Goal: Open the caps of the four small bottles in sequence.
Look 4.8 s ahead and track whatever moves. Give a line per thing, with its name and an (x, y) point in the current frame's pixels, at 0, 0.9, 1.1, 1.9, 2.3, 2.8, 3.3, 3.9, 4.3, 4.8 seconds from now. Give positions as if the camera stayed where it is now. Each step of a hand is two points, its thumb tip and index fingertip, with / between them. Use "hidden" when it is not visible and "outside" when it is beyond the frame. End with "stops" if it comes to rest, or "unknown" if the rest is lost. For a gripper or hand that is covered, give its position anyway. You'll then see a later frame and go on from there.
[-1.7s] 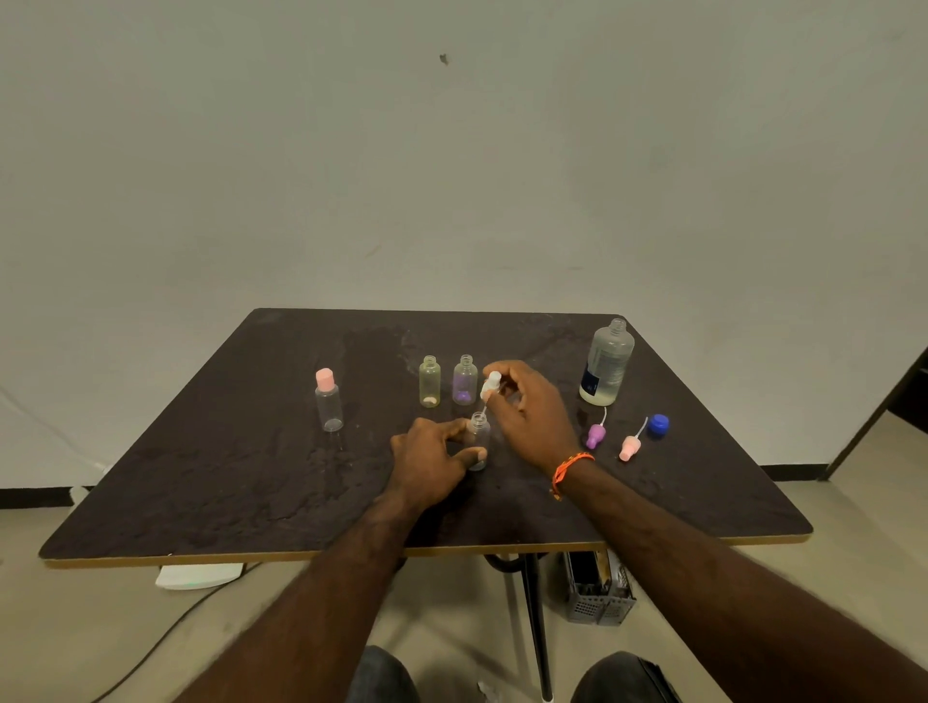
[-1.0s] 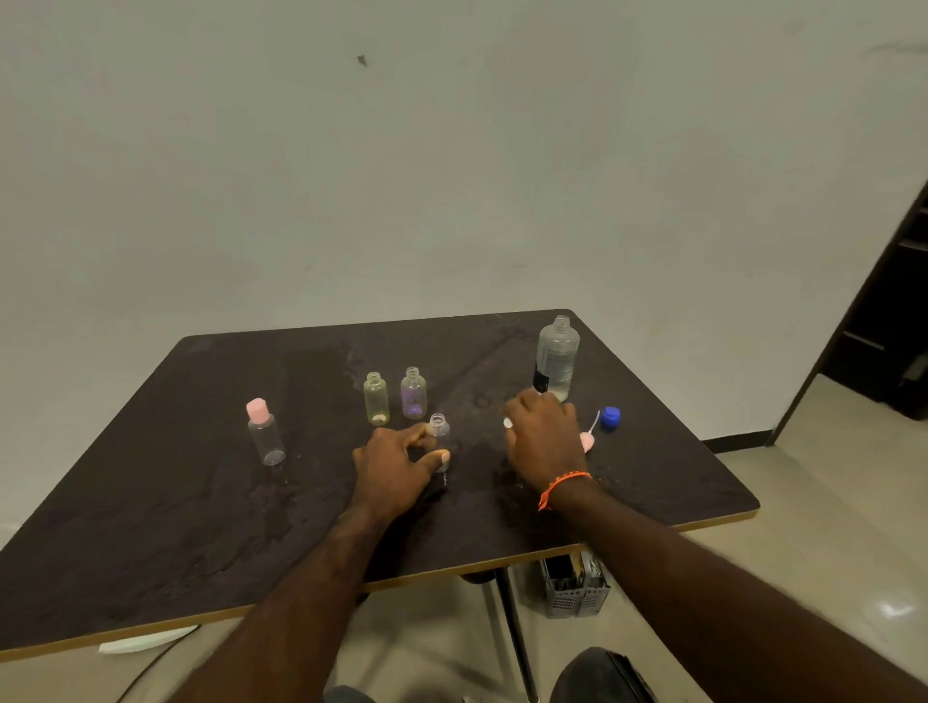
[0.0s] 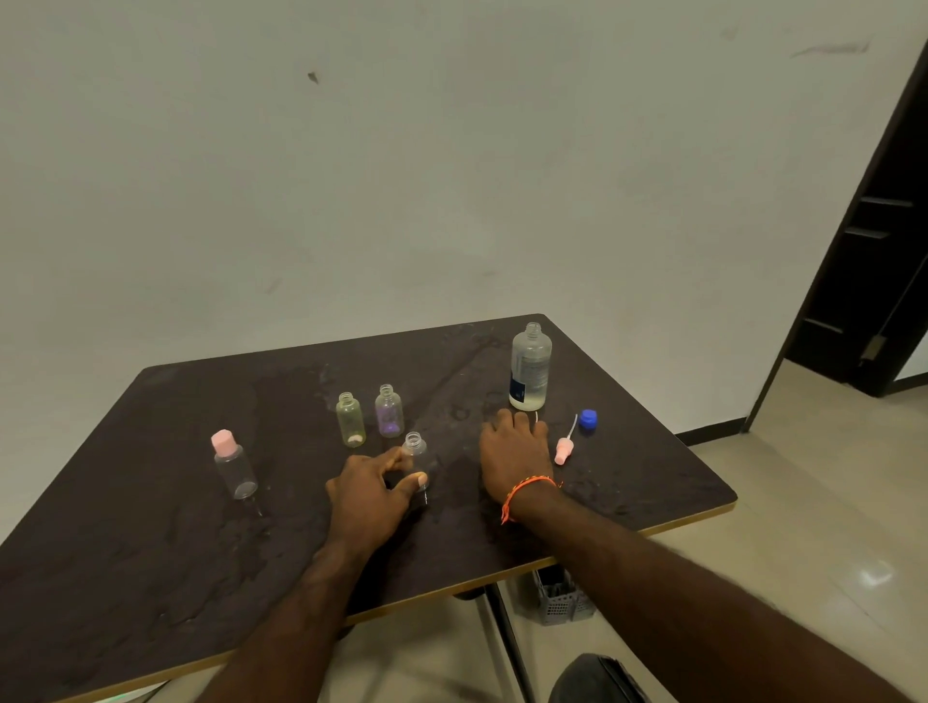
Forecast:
small clear spray bottle: (416, 458) (365, 463) (329, 451) (319, 433) stops
small clear bottle: (236, 474) (236, 474) (236, 474) (236, 474) (235, 470) (376, 496) (406, 491) (405, 486) (408, 486) (406, 473)
pink screw cap: (223, 442) (223, 442) (223, 442) (223, 442) (225, 443) (371, 453) (400, 451) (404, 445) (403, 443) (446, 410)
left hand: (421, 470)/(412, 470) (366, 473)/(356, 478) (334, 461)/(328, 465) (299, 466)/(293, 461) (252, 462)/(218, 451) (382, 497)/(381, 477) (415, 489)/(410, 482) stops
right hand: (488, 453)/(491, 430) (394, 492)/(376, 462) (358, 490)/(339, 451) (361, 464)/(334, 437) (322, 477)/(298, 456) (351, 460)/(367, 461) (390, 457)/(378, 434) (389, 454)/(395, 442) (393, 454)/(398, 442) (439, 412)/(444, 404)

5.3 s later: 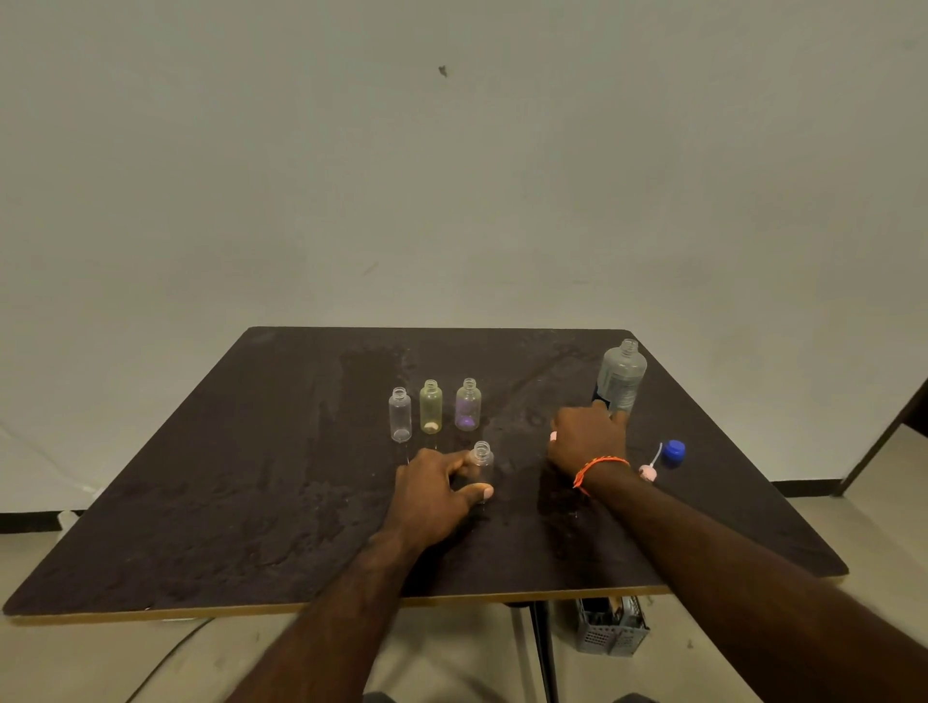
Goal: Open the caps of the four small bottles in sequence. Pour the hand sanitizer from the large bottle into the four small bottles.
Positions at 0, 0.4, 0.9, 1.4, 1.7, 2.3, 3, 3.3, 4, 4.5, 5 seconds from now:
small clear bottle: (480, 467) (478, 468) (384, 474) (379, 463) (379, 463) (379, 463) (379, 463) (379, 463) (381, 467) stops
large hand sanitizer bottle: (619, 380) (619, 380) (619, 380) (619, 380) (619, 380) (621, 382) (602, 375) (545, 449) (529, 462) (481, 457) (462, 441)
left hand: (491, 487)/(480, 480) (486, 484)/(472, 480) (396, 491)/(389, 485) (385, 477)/(363, 421) (497, 433)/(478, 379) (630, 396)/(598, 353) (607, 384)/(586, 354) (551, 454)/(520, 427) (464, 446)/(440, 400) (396, 468)/(383, 451) (399, 473)/(387, 464)
right hand: (557, 432)/(561, 431) (546, 433)/(553, 418) (421, 509)/(400, 460) (453, 490)/(434, 448) (555, 446)/(545, 416) (625, 378)/(650, 353) (593, 376)/(604, 349) (540, 446)/(552, 413) (519, 467)/(537, 427) (464, 471)/(493, 421) (452, 477)/(459, 408)

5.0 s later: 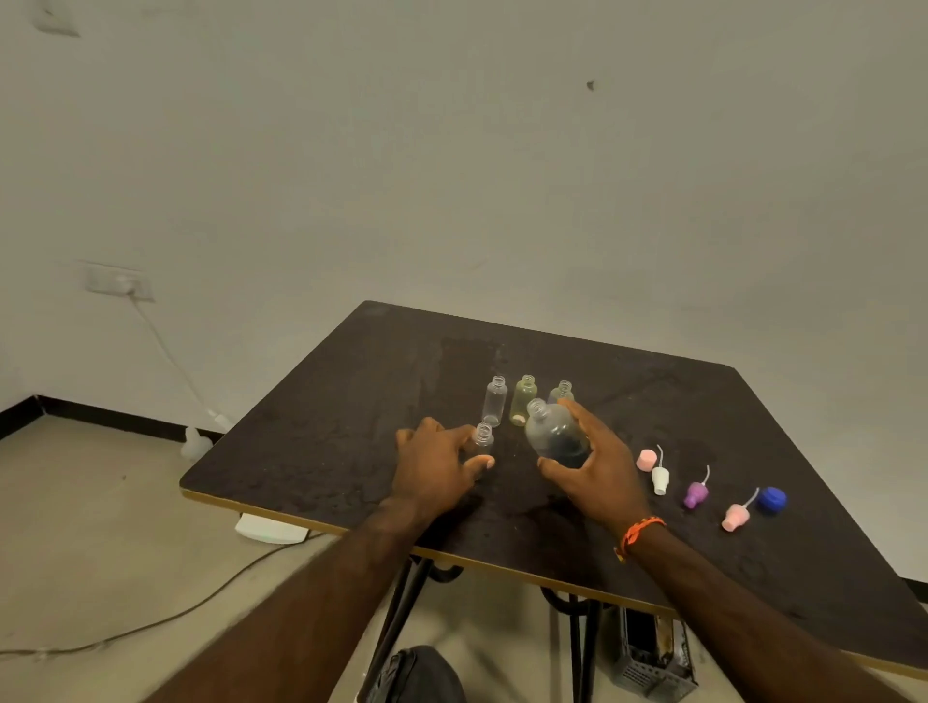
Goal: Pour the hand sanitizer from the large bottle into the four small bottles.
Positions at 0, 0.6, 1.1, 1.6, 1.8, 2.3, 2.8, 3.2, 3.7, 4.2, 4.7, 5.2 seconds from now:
small clear bottle: (480, 446) (501, 449) (505, 450) (506, 450) (506, 451) (508, 450) (508, 451) (509, 450) (507, 452) (509, 453) (495, 447) (476, 446)
large hand sanitizer bottle: (557, 435) (555, 448) (557, 453) (559, 452) (560, 451) (562, 452) (564, 449) (565, 448) (565, 451) (567, 449) (559, 443) (566, 455)
left hand: (492, 452)/(481, 442) (507, 458)/(494, 437) (508, 459)/(495, 439) (508, 460)/(498, 436) (508, 461)/(499, 436) (508, 462)/(499, 436) (508, 462)/(497, 438) (508, 462)/(498, 441) (507, 463)/(498, 439) (507, 461)/(497, 440) (501, 459)/(488, 434) (486, 452)/(477, 439)
right hand: (543, 466)/(559, 405) (548, 482)/(551, 416) (550, 488)/(554, 419) (553, 485)/(555, 416) (557, 483)/(556, 416) (557, 482)/(558, 414) (561, 478)/(560, 410) (563, 476)/(561, 410) (563, 478)/(563, 411) (563, 477)/(563, 408) (550, 477)/(557, 411) (545, 463)/(580, 415)

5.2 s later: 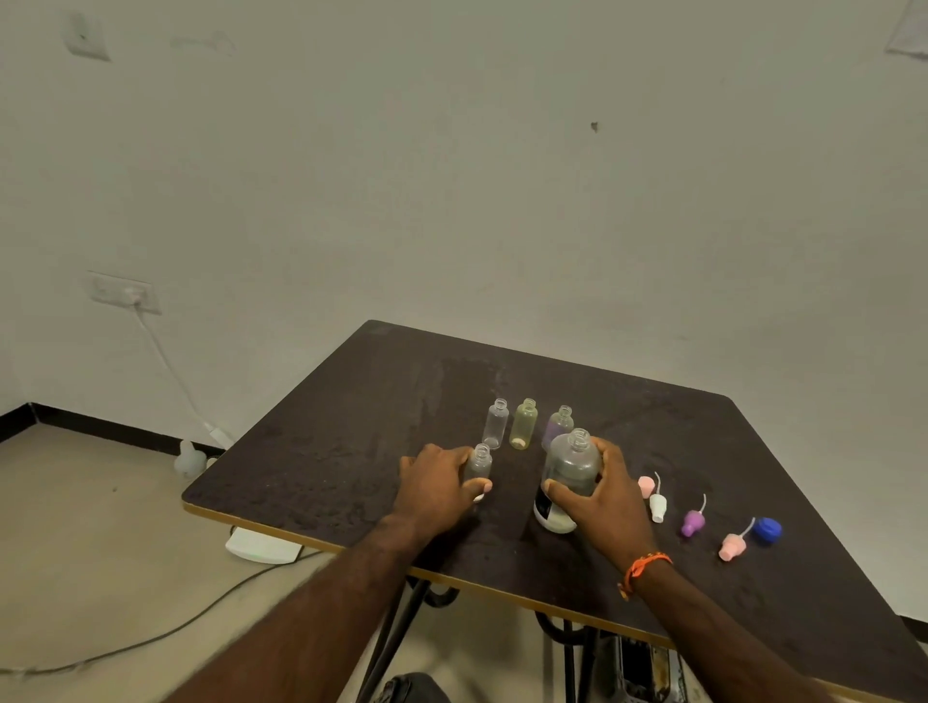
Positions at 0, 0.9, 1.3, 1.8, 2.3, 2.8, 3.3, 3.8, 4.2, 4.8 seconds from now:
small clear spray bottle: (494, 423) (494, 423) (494, 423) (496, 418) (499, 450) (494, 474) (515, 478) (529, 479) stops
small clear bottle: (477, 468) (449, 410) stops
large hand sanitizer bottle: (567, 480) (571, 479) (572, 478) (573, 478) (572, 480) (568, 482) (592, 480) (586, 486) stops
left hand: (488, 474)/(479, 461) (456, 420)/(442, 400) (468, 429)/(460, 390) (513, 427)/(484, 400) (509, 459)/(492, 446) (506, 486)/(490, 472) (518, 486)/(506, 464) (525, 493)/(514, 469) stops
right hand: (546, 488)/(581, 441) (552, 491)/(583, 454) (552, 490)/(585, 454) (552, 490)/(585, 454) (552, 492)/(586, 455) (543, 493)/(569, 436) (580, 511)/(586, 441) (579, 516)/(576, 447) (578, 512)/(574, 443) (578, 508)/(571, 439)

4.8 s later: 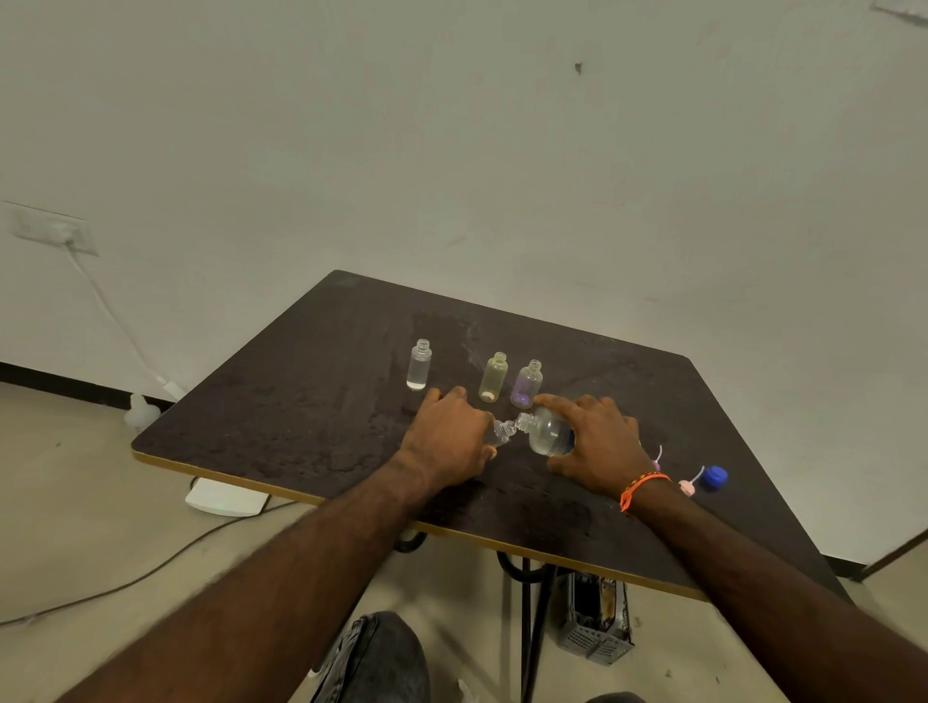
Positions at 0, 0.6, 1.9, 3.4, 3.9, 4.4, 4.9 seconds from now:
small clear spray bottle: (499, 433) (499, 433) (499, 433) (476, 427) (465, 408) (454, 381) (452, 368)
left hand: (495, 444)/(484, 420) (494, 443)/(486, 420) (494, 442)/(487, 419) (487, 437)/(469, 430) (479, 414)/(461, 418) (469, 387)/(450, 375) (463, 370)/(442, 360)
right hand: (544, 456)/(541, 391) (547, 457)/(542, 390) (548, 456)/(542, 389) (526, 447)/(542, 387) (538, 443)/(567, 390) (543, 445)/(579, 392) (544, 445)/(579, 393)

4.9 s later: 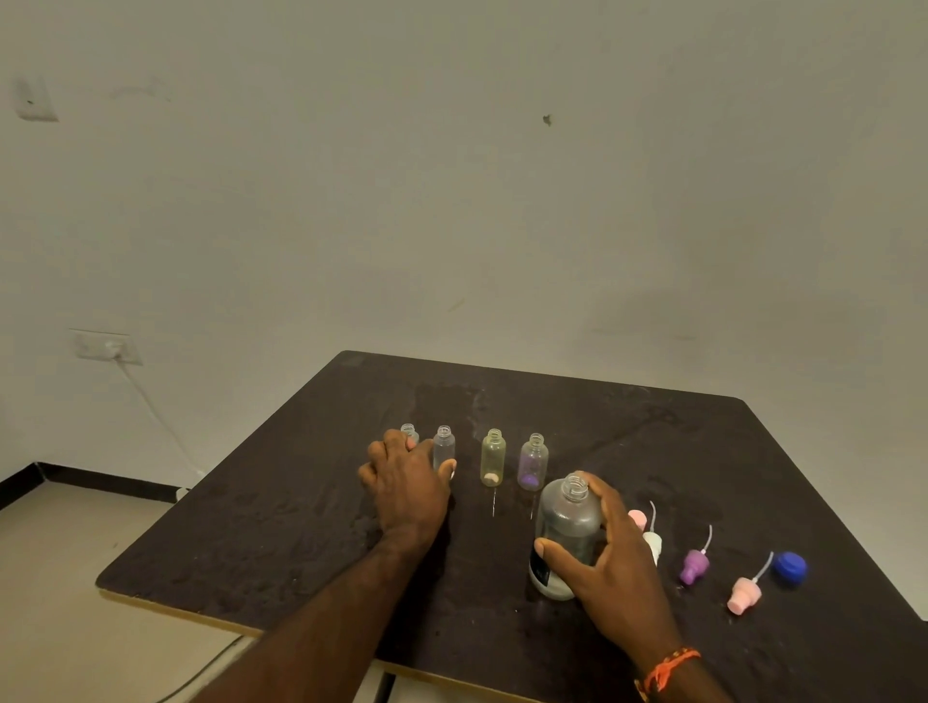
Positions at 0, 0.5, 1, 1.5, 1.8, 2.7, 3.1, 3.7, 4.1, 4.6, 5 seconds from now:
large hand sanitizer bottle: (564, 536) (565, 538) (566, 533) (565, 534) (569, 538) (582, 529) stops
small yellow-green bottle: (493, 457) (493, 457) (495, 444) (489, 498) (482, 524) (521, 522) stops
left hand: (453, 454)/(431, 443) (496, 472)/(482, 446) (503, 449)/(488, 432) (500, 504)/(487, 498) (496, 530)/(479, 505) (517, 534)/(506, 505) (520, 537)/(508, 516) stops
right hand: (538, 550)/(573, 480) (536, 552)/(571, 479) (538, 549)/(574, 475) (541, 551)/(575, 481) (544, 556)/(581, 490) (575, 558)/(577, 475) (577, 557)/(575, 472) (582, 553)/(574, 469) stops

